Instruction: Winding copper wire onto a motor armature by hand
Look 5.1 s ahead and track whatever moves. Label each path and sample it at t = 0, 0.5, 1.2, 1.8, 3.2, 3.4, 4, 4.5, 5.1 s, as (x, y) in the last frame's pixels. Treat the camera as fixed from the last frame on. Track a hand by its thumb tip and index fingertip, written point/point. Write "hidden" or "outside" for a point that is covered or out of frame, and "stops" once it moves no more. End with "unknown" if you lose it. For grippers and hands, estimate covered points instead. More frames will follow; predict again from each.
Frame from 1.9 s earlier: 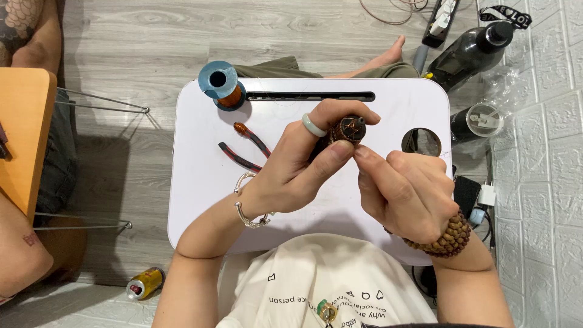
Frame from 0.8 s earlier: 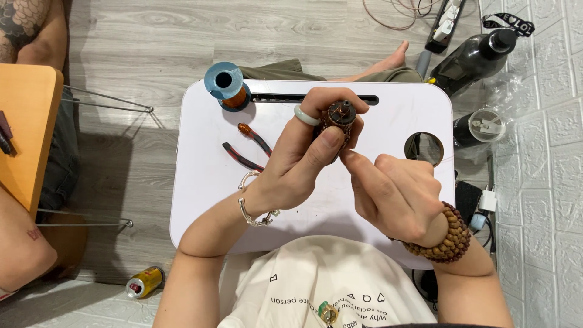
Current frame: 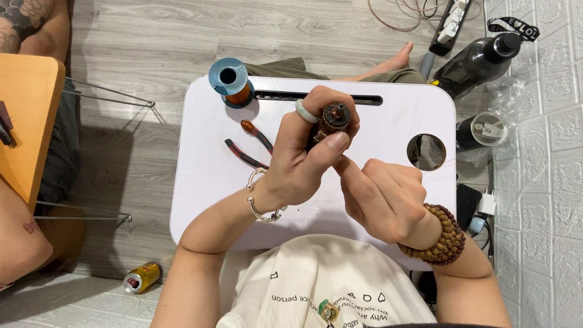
copper-wound motor armature: (329, 126) (319, 114) (314, 114) (304, 101) (318, 113) (319, 116) (320, 115) (337, 125) (316, 94)
thin copper wire strand: hidden (327, 156) hidden hidden hidden hidden hidden hidden (358, 106)
left hand: (342, 142)/(355, 114) (330, 124)/(340, 102) (322, 103)/(329, 85) (313, 110)/(302, 61) (317, 104)/(322, 73) (318, 105)/(324, 75) (338, 122)/(329, 70) (357, 140)/(337, 87) (322, 86)/(327, 49)
right hand: (348, 156)/(341, 151) (341, 162)/(335, 157) (337, 154)/(331, 147) (338, 155)/(330, 148) (342, 134)/(345, 145) (338, 136)/(339, 129) (312, 181)/(319, 175) (323, 144)/(320, 126) (357, 105)/(356, 102)

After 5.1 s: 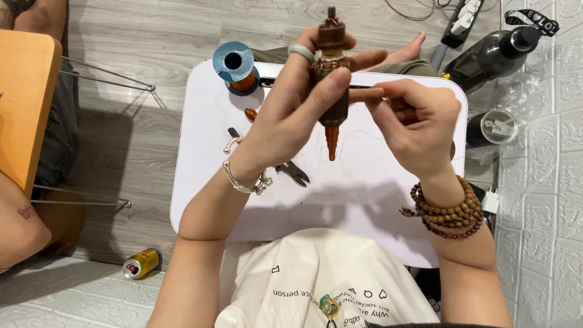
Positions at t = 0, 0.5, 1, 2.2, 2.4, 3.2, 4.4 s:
copper-wound motor armature: (332, 84) (336, 82) (368, 99) (377, 113) (377, 115) (377, 114) (378, 127)
thin copper wire strand: (372, 98) (360, 136) (363, 158) (379, 124) (383, 121) (395, 112) (426, 114)
left hand: (339, 76)/(346, 36) (342, 80)/(362, 26) (365, 94)/(386, 43) (369, 115)/(407, 73) (365, 119)/(403, 71) (364, 126)/(404, 74) (361, 155)/(411, 96)
right hand: (370, 98)/(370, 94) (371, 133)/(366, 130) (370, 149)/(364, 146) (387, 127)/(394, 124) (389, 122)/(393, 125) (399, 108)/(402, 116) (428, 111)/(433, 117)

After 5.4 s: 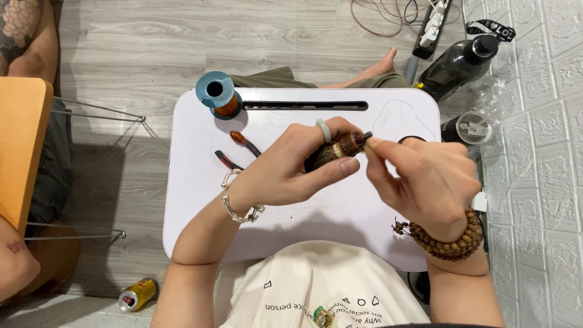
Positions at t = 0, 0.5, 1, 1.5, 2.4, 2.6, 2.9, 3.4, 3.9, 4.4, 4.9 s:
copper-wound motor armature: (330, 154) (326, 168) (328, 179) (328, 177) (343, 183) (340, 169) (341, 164) (341, 157) (338, 152) (337, 146) (332, 144)
thin copper wire strand: (387, 103) (386, 107) (353, 130) (356, 135) (368, 151) (374, 163) (372, 159) (367, 158) (363, 156) (355, 153) (377, 133)
left hand: (352, 165)/(361, 149) (349, 177)/(338, 171) (348, 193)/(343, 178) (351, 186)/(348, 168) (356, 177)/(372, 164) (352, 169)/(363, 153) (355, 167)/(364, 145) (350, 163)/(380, 134) (346, 157)/(380, 132) (343, 147)/(378, 123) (345, 152)/(372, 119)
right hand: (371, 138)/(376, 142) (377, 145)/(378, 154) (370, 163)/(375, 159) (370, 168)/(373, 160) (376, 173)/(382, 165) (380, 171)/(387, 163) (384, 166)/(387, 159) (375, 158)/(378, 161) (378, 156)/(372, 159) (364, 155)/(357, 155) (365, 151)/(356, 151)

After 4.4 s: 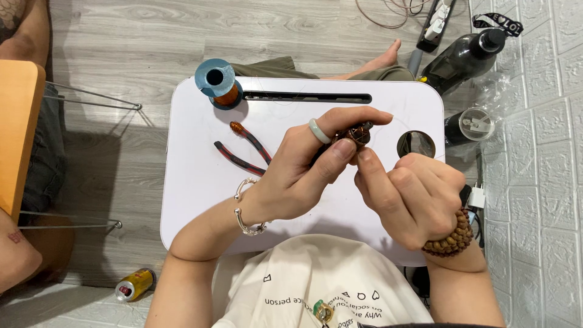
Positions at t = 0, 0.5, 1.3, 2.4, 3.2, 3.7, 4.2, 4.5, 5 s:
copper-wound motor armature: (343, 142) (337, 140) (338, 137) (329, 134) (323, 113) (309, 116) (299, 113) (294, 111) (288, 111)
thin copper wire strand: (359, 149) (382, 130) (349, 152) (377, 143) (322, 157) (318, 154) (319, 155) (327, 162) (309, 150)
left hand: (349, 143)/(386, 119) (351, 148)/(379, 115) (340, 138)/(378, 112) (345, 137)/(357, 127) (326, 108)/(343, 98) (313, 92)/(329, 81) (300, 89)/(302, 66) (290, 94)/(291, 66) (281, 94)/(280, 70)
right hand: (367, 151)/(362, 151) (369, 148)/(361, 147) (362, 155)/(348, 157) (372, 172)/(330, 158) (349, 162)/(318, 155) (332, 150)/(312, 155) (330, 152)/(321, 155) (325, 159)/(317, 158) (312, 149)/(309, 160)

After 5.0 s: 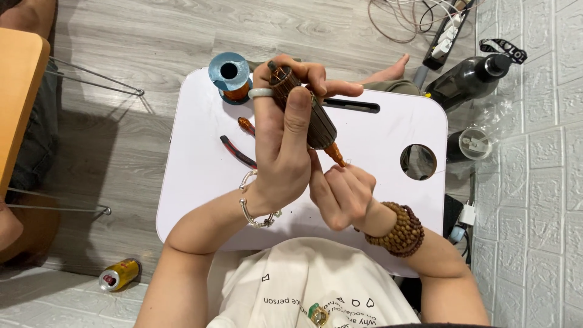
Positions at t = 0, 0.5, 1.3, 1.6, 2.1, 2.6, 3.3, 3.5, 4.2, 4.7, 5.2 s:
copper-wound motor armature: (307, 112) (294, 116) (330, 134) (322, 117) (322, 115) (335, 126) (344, 138) (342, 140) (335, 140) (333, 131) (328, 121)
thin copper wire strand: (316, 153) (312, 159) hidden hidden hidden hidden hidden hidden hidden (364, 170) (355, 164)
left hand: (303, 94)/(303, 71) (283, 101)/(286, 73) (340, 121)/(340, 89) (339, 109)/(334, 79) (346, 116)/(326, 77) (359, 143)/(334, 87) (346, 131)/(332, 87) (343, 128)/(331, 92) (342, 133)/(328, 88) (348, 130)/(334, 82) (344, 120)/(346, 77)
right hand: (319, 153)/(315, 163) (310, 185)/(299, 177) (337, 134)/(340, 155) (314, 157)/(315, 152) (309, 186)/(310, 175) (311, 182)/(331, 185) (313, 209)/(307, 220) (309, 203)/(305, 215) (339, 153)/(336, 136) (356, 139)/(347, 131) (356, 158)/(351, 160)

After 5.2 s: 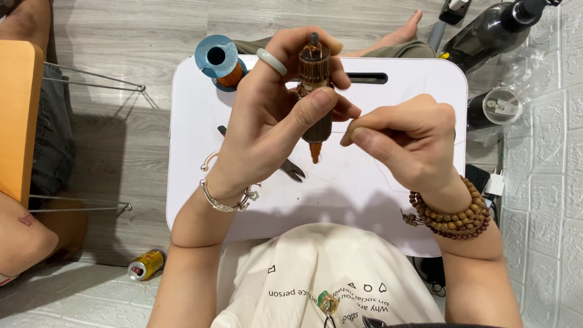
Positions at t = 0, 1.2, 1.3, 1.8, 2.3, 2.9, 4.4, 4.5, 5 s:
copper-wound motor armature: (315, 100) (363, 106) (361, 108) (370, 115) (371, 117) (371, 119) (366, 116) stops
thin copper wire strand: (355, 146) (384, 174) (385, 175) (398, 185) (374, 157) (374, 152) (378, 124) (381, 119) (386, 110)
left hand: (334, 97)/(331, 44) (328, 159)/(384, 62) (320, 166)/(382, 60) (341, 169)/(391, 67) (345, 167)/(391, 66) (341, 170)/(390, 70) (337, 161)/(388, 67) (336, 157)/(387, 67) (334, 141)/(389, 64)
right hand: (357, 138)/(351, 141) (370, 147)/(359, 145) (371, 151)/(359, 149) (368, 159)/(361, 153) (390, 159)/(388, 157) (385, 159)/(392, 156) (383, 122)/(389, 129) (386, 118)/(389, 125) (390, 108)/(397, 119)

